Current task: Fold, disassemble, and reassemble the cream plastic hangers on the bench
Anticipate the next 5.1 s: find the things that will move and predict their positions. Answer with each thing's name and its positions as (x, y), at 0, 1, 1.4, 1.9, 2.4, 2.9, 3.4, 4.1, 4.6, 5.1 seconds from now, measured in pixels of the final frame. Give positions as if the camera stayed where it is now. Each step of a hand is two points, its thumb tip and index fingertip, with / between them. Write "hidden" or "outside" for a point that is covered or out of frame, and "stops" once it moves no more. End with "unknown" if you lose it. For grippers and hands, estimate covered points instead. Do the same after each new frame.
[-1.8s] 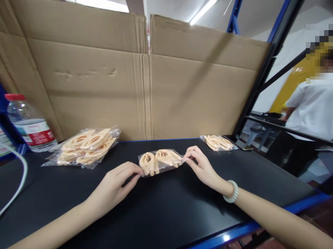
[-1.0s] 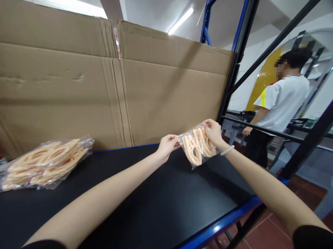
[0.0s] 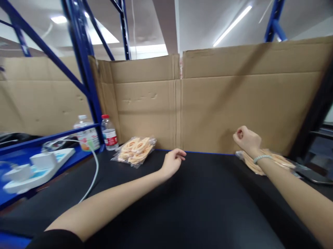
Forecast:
clear plastic hanger bag: (136, 147) (135, 151) (134, 148) (166, 151) (187, 182) (180, 182) (184, 184) (205, 161) (156, 123) (147, 134)
left hand: (180, 159)/(186, 155) (125, 147)/(123, 145) (125, 142)/(123, 140) (152, 159)/(154, 155) (167, 190)/(179, 187) (163, 165)/(161, 171) (169, 171)/(166, 177) (195, 131)/(194, 135) (145, 115)/(142, 119) unknown
right hand: (236, 135)/(236, 134) (140, 145)/(143, 147) (139, 141)/(141, 142) (167, 161)/(171, 154) (203, 167)/(200, 158) (202, 185)/(201, 193) unknown

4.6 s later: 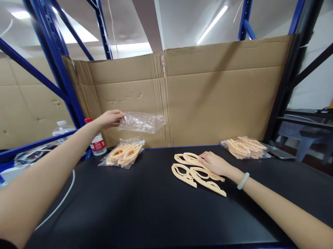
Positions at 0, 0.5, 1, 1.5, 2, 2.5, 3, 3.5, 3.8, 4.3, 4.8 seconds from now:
clear plastic hanger bag: (142, 122) (133, 134) (124, 147) stops
cream folding hanger: (183, 175) (183, 175) (189, 180) (165, 156) (164, 154) (165, 167) (179, 176) (171, 169) (172, 172) (175, 186) (171, 198)
cream folding hanger: (207, 181) (207, 181) (210, 185) (186, 158) (179, 155) stops
pair of folded cream hangers: (191, 160) (191, 160) (198, 163) (181, 148) (174, 148) stops
right hand: (199, 158)/(199, 162) (198, 158)/(198, 152) (224, 189)/(208, 159) (207, 158)/(202, 151) (198, 164)/(194, 161) (191, 170)/(187, 168) (183, 175)/(189, 179) (189, 164)/(193, 168) (191, 161)/(195, 161) (185, 170)/(187, 167) (181, 180)/(181, 181)

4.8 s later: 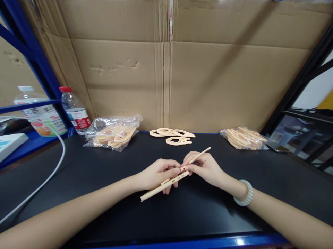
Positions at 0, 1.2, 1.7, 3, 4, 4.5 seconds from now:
cream folding hanger: (168, 184) (162, 165) (166, 165) (175, 161) (173, 162) (171, 161)
left hand: (184, 171)/(183, 177) (163, 146)/(170, 145) (172, 147)/(175, 138) (174, 153)/(171, 159) (174, 152)/(172, 160) (171, 150)/(170, 158)
right hand: (183, 168)/(183, 169) (198, 156)/(196, 153) (182, 170)/(175, 158) (190, 158)/(186, 150) (189, 164)/(187, 170) (190, 163)/(188, 171)

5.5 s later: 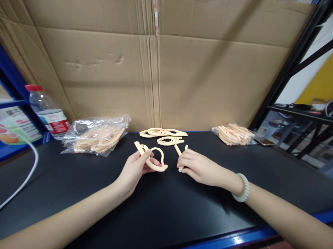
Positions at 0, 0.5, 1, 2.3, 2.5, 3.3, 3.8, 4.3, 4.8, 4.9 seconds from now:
cream folding hanger: (152, 160) (153, 162) (158, 169) (160, 165) (157, 171) (157, 183) (145, 186) (156, 175) (158, 173) (158, 176)
small cream hanger end piece: hidden hidden hidden hidden hidden hidden (195, 145) (191, 153) (186, 151) (186, 151)
left hand: (152, 150)/(153, 155) (153, 151)/(155, 157) (164, 155)/(163, 163) (161, 161)/(166, 154) (161, 164)/(167, 160) (158, 171)/(162, 173) (160, 160)/(156, 170) (150, 148)/(150, 155) stops
right hand: (182, 169)/(179, 172) (191, 158)/(186, 157) (181, 170)/(169, 163) (179, 156)/(180, 155) (174, 162)/(174, 166) (171, 171)/(175, 182) (193, 143)/(190, 144) (193, 154)/(189, 158) (176, 185)/(166, 171) (172, 191)/(164, 177)

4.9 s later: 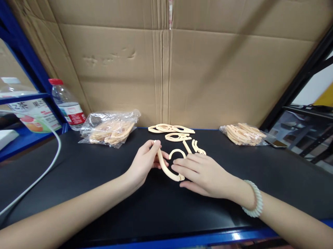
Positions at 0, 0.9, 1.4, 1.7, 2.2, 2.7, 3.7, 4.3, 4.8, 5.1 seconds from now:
cream folding hanger: (169, 168) (174, 160) (166, 158) (166, 162) (168, 164) (163, 156) (167, 146) stops
small cream hanger end piece: (196, 147) (196, 147) (196, 147) (196, 147) (196, 147) hidden hidden (195, 147) (201, 149) (199, 141)
small cream hanger end piece: (199, 148) (199, 148) (199, 148) (199, 148) (199, 148) hidden hidden (200, 148) (205, 150) (205, 142)
cream hanger hook: hidden hidden hidden hidden hidden (189, 154) (180, 155) stops
left hand: (162, 140)/(161, 148) (181, 165)/(180, 136) (181, 170)/(179, 172) (182, 174)/(176, 178) (182, 175)/(178, 180) (179, 173)/(175, 175) (171, 161)/(174, 163) (171, 162)/(174, 163) (172, 164)/(176, 165) (179, 178)/(187, 164)
right hand: (182, 183)/(174, 170) (184, 170)/(183, 172) (183, 171)/(186, 174) (180, 181)/(186, 178) (181, 183)/(187, 182) (186, 160)/(183, 159) (188, 163)/(186, 159) (202, 161)/(198, 156) (197, 157)/(192, 152) (189, 162)/(187, 162)

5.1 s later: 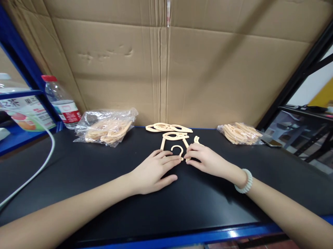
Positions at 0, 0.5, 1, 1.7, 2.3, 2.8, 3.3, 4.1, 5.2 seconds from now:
cream folding hanger: (162, 145) (162, 145) (163, 152) stops
cream folding hanger: (175, 136) (175, 136) (175, 136) (179, 134) (167, 120) (162, 109) (174, 139) (185, 141) (185, 158)
left hand: (176, 177)/(184, 163) (175, 174)/(180, 157) (166, 142)/(170, 138) (177, 136)/(176, 133) (165, 119)/(169, 118) (161, 103)/(162, 98) (170, 136)/(162, 129) (165, 146)/(169, 142) (183, 162)/(177, 167)
right hand: (186, 162)/(184, 161) (188, 157)/(185, 158) (192, 151)/(190, 154) (198, 144)/(199, 150) (199, 142)/(201, 149) (186, 154)/(183, 140) (189, 150)/(190, 159) (199, 138)/(200, 147) (191, 149)/(193, 148)

